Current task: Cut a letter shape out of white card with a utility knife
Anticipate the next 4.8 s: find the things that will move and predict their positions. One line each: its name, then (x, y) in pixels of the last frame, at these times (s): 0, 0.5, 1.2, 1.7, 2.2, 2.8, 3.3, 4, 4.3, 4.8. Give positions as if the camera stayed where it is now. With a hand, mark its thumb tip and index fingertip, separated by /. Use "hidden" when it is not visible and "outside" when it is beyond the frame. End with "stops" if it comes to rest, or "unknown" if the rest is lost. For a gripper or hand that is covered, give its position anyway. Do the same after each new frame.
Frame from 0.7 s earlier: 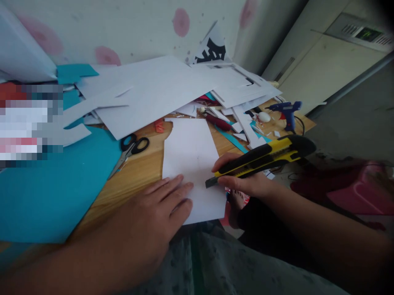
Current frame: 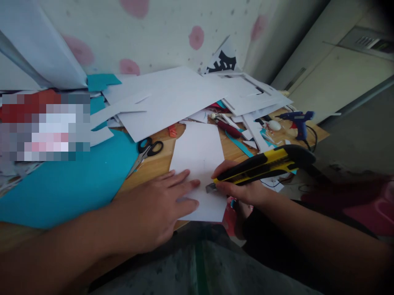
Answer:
black and yellow utility knife: (262, 166) (268, 179) (251, 158) (251, 156) (256, 155) (251, 153) (252, 147) (234, 143) (233, 141) (228, 139)
left hand: (180, 217)/(201, 206) (185, 216)/(206, 206) (185, 214)/(203, 207) (186, 217)/(203, 208) (189, 217)/(203, 208) (187, 219)/(201, 208) (186, 222)/(201, 208) (175, 213)/(206, 209) (172, 210)/(205, 208) (175, 214)/(207, 211)
right hand: (216, 186)/(215, 180) (218, 194)/(214, 187) (222, 194)/(212, 185) (224, 190)/(213, 184) (226, 188)/(216, 185) (235, 185)/(216, 185) (234, 182)/(219, 181) (230, 177)/(220, 176) (228, 174)/(217, 174) (227, 173)/(217, 170)

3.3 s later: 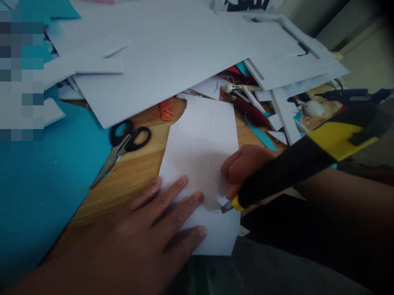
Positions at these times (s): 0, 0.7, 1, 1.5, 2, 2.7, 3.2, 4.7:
black and yellow utility knife: (305, 157) (270, 146) (266, 140) (257, 136) (292, 130) (342, 206) (339, 219) (369, 202)
white card piece with notched corner: (203, 174) (200, 177) (199, 176) (199, 173) (201, 174) (203, 178) (201, 180) (263, 273)
left hand: (180, 252)/(201, 231) (164, 237)/(209, 237) (161, 234)/(207, 236) (164, 242)/(210, 237) (187, 248)/(210, 238) (176, 244)/(219, 232) (187, 244)/(225, 229) unknown
right hand: (262, 214)/(232, 202) (257, 209)/(237, 199) (252, 198)/(229, 190) (250, 195)/(231, 184) (263, 193)/(243, 179) (249, 200)/(242, 183) (243, 204)/(237, 193) (320, 217)/(294, 209)

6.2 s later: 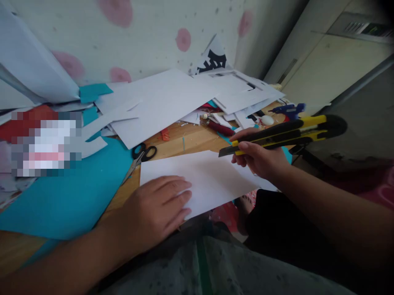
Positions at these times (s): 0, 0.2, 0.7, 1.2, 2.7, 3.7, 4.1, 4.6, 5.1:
black and yellow utility knife: (284, 135) (261, 146) (254, 164) (255, 171) (272, 191) (287, 202) (297, 208) (333, 184) (283, 176)
white card piece with notched corner: (202, 180) (193, 181) (187, 182) (186, 183) (189, 182) (191, 183) (191, 183) (195, 181) (189, 170)
left hand: (185, 206)/(192, 197) (197, 226)/(196, 199) (182, 214)/(197, 197) (182, 211)/(197, 198) (174, 212)/(197, 199) (178, 211)/(198, 198) (174, 214)/(197, 199) (189, 210)/(199, 198) (172, 196)/(196, 190)
right hand: (238, 144)/(233, 139) (217, 164)/(216, 161) (207, 179)/(205, 173) (207, 180)/(205, 175) (219, 190)/(215, 184) (233, 197)/(228, 190) (242, 202)/(236, 194) (273, 192)/(269, 185) (251, 191)/(249, 185)

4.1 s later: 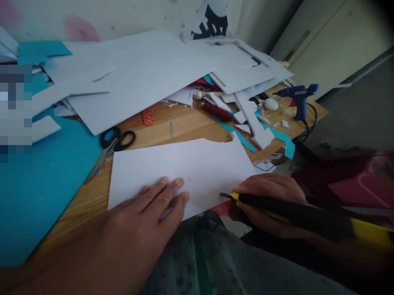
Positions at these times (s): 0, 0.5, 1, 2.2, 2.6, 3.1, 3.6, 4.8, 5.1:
black and yellow utility knife: (320, 221) (362, 186) (295, 173) (232, 145) (235, 146) (241, 144) (247, 136) (264, 168) (261, 167)
white card piece with notched corner: (179, 179) (183, 177) (176, 163) (169, 163) (170, 162) (170, 161) (171, 160) (168, 161) (167, 161)
left hand: (154, 221)/(185, 198) (174, 216)/(187, 198) (152, 196)/(185, 188) (150, 198)/(179, 184) (147, 198)/(180, 184) (146, 197)/(180, 183) (145, 195)/(179, 183) (167, 205)/(187, 186) (168, 203)/(187, 186)
right hand: (241, 205)/(235, 196) (277, 191)/(274, 182) (253, 191)/(249, 182) (195, 190)/(191, 180) (197, 185)/(194, 183) (206, 185)/(200, 179) (215, 177)/(210, 171) (199, 164)/(198, 156) (198, 164)/(198, 155)

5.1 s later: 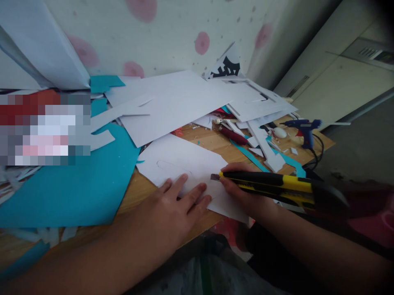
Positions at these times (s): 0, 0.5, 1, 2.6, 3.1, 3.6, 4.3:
black and yellow utility knife: (280, 186) (280, 186) (284, 207) (342, 223) (271, 167) (271, 177) (284, 187)
left hand: (193, 213)/(209, 199) (193, 212)/(209, 199) (193, 213)/(209, 199) (190, 204)/(206, 193) (208, 229)/(208, 195) (199, 217)/(211, 193) (200, 214)/(214, 187)
right hand: (222, 179)/(222, 171) (222, 177)/(223, 171) (220, 183)/(222, 180) (252, 200)/(252, 192) (225, 177)/(224, 168) (223, 181)/(221, 173) (233, 187)/(231, 180)

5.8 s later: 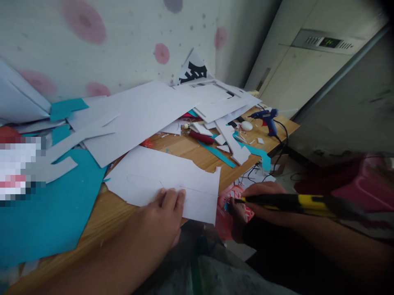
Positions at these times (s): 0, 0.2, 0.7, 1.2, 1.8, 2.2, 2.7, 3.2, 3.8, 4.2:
black and yellow utility knife: (299, 205) (275, 190) (236, 202) (308, 163) (243, 161) (249, 139) (234, 165) (233, 168) (233, 180) (242, 185)
white card piece with notched corner: (166, 183) (166, 184) (176, 189) (205, 190) (146, 252) (153, 247) (160, 231) (163, 228) (162, 229) (160, 232)
left hand: (171, 220)/(182, 194) (176, 225)/(179, 200) (178, 216)/(176, 180) (170, 231)/(169, 158) (159, 204)/(152, 180) (174, 210)/(184, 191) (186, 218)/(189, 193) (187, 216)/(189, 194) stops
right hand: (247, 206)/(240, 204) (248, 215)/(242, 208) (210, 212)/(212, 212) (260, 188)/(262, 185) (229, 180)/(233, 181) (217, 147)/(217, 156) (197, 164)/(202, 160) (195, 168)/(200, 163) (196, 175)/(199, 169) (203, 179)/(204, 175)

